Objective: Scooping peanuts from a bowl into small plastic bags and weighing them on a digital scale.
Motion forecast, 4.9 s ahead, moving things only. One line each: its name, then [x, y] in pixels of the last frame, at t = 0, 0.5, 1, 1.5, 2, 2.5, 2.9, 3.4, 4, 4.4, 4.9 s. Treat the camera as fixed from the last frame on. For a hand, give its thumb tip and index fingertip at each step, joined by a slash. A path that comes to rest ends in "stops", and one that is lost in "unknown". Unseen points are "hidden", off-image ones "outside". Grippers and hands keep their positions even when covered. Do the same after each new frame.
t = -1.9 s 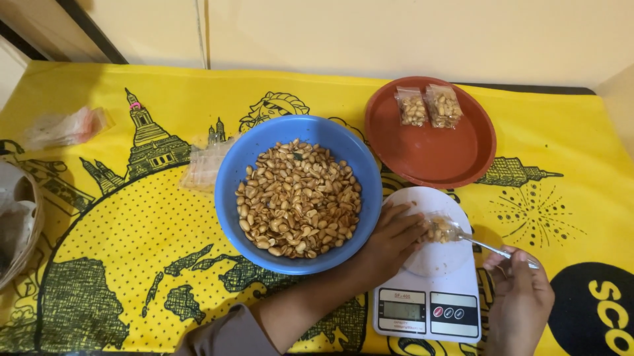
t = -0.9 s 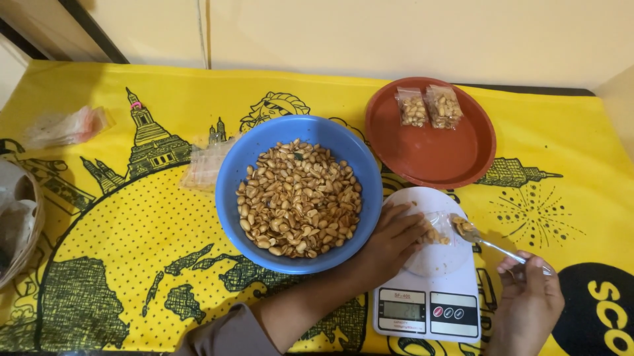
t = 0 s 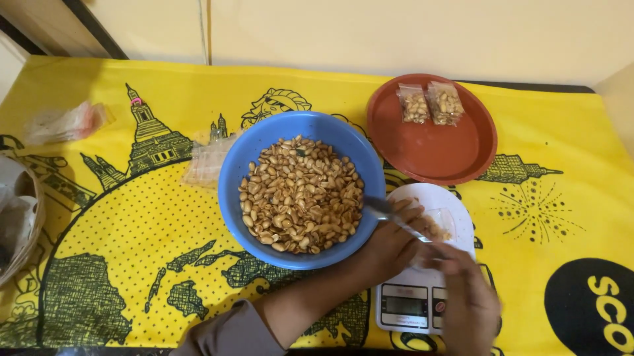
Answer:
metal spoon: [408, 229] [509, 252] [503, 251] [491, 253] [484, 247] [481, 250] [487, 248] [512, 251] [364, 222] [512, 246] [496, 252]
right hand: [441, 268]/[428, 252] [562, 267]/[543, 263] [559, 267]/[539, 262] [537, 263]/[522, 260] [530, 255]/[510, 251] [526, 254]/[507, 253] [533, 258]/[516, 253] [560, 267]/[543, 262] [411, 266]/[400, 244] [553, 270]/[540, 261] [548, 263]/[530, 258]

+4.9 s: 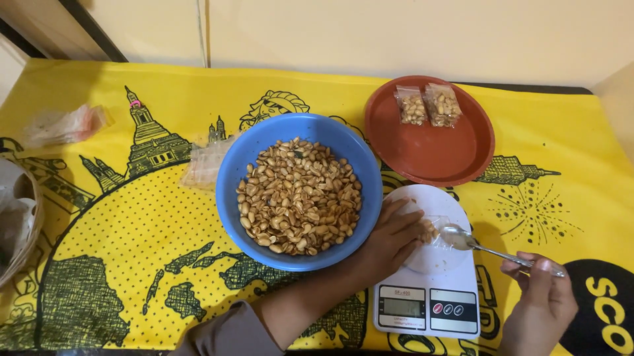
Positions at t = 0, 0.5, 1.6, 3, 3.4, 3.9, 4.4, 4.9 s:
metal spoon: [495, 252] [488, 251] [514, 257] [486, 252] [479, 249] [486, 249] [542, 259] [517, 260]
right hand: [547, 263]/[530, 259] [535, 260]/[517, 256] [567, 274]/[547, 268] [538, 263]/[522, 261] [524, 255]/[506, 253] [535, 262]/[518, 256] [593, 279]/[578, 276] [566, 273]/[551, 269]

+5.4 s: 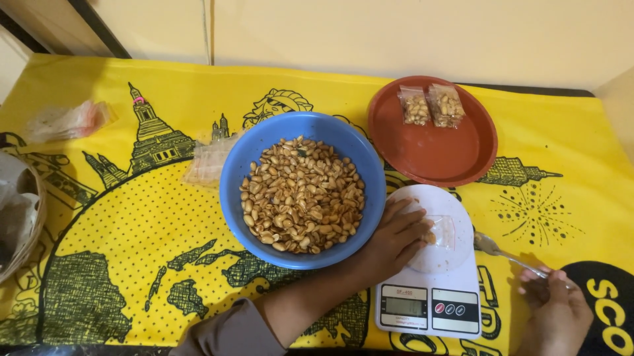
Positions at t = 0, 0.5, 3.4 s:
metal spoon: [515, 260] [536, 264] [351, 233]
right hand: [564, 278]/[544, 272] [586, 283]/[569, 279] outside/[633, 345]

